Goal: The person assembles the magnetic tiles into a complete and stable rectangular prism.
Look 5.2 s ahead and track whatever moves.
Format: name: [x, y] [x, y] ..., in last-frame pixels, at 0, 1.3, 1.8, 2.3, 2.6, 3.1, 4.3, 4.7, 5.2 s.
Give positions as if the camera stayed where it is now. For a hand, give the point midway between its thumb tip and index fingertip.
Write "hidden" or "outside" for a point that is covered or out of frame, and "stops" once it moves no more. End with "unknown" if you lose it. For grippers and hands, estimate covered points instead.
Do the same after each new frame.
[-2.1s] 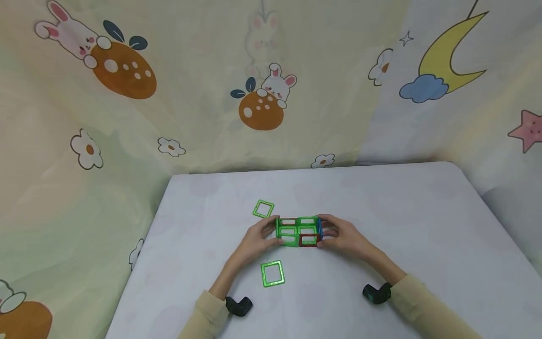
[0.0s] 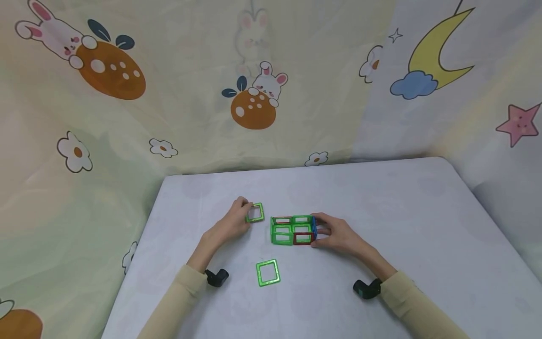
green square magnetic tile: [255, 213] [281, 214] [302, 222] stops
green square magnetic tile: [268, 272] [268, 272] [268, 272] [268, 272] [268, 272] [268, 272] [277, 259] [281, 243] [281, 225]
left hand: [252, 214] [278, 218] [301, 225] [303, 227] [297, 225] [288, 258] [279, 260] [283, 245] [286, 227]

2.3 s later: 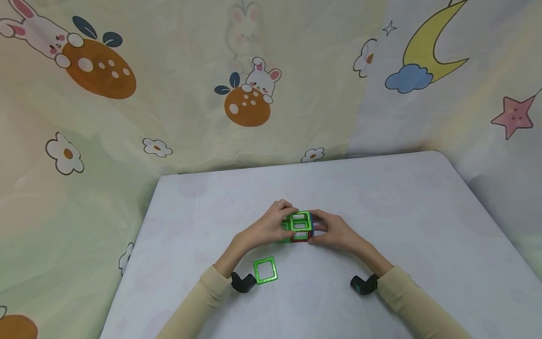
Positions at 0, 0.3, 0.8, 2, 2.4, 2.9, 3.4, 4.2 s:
green square magnetic tile: [266, 270] [266, 270] [266, 270] [273, 257] [277, 241] [277, 223] stops
left hand: [299, 224] [293, 223] [284, 256] [275, 258] [279, 243] [282, 225] [283, 225] [277, 223]

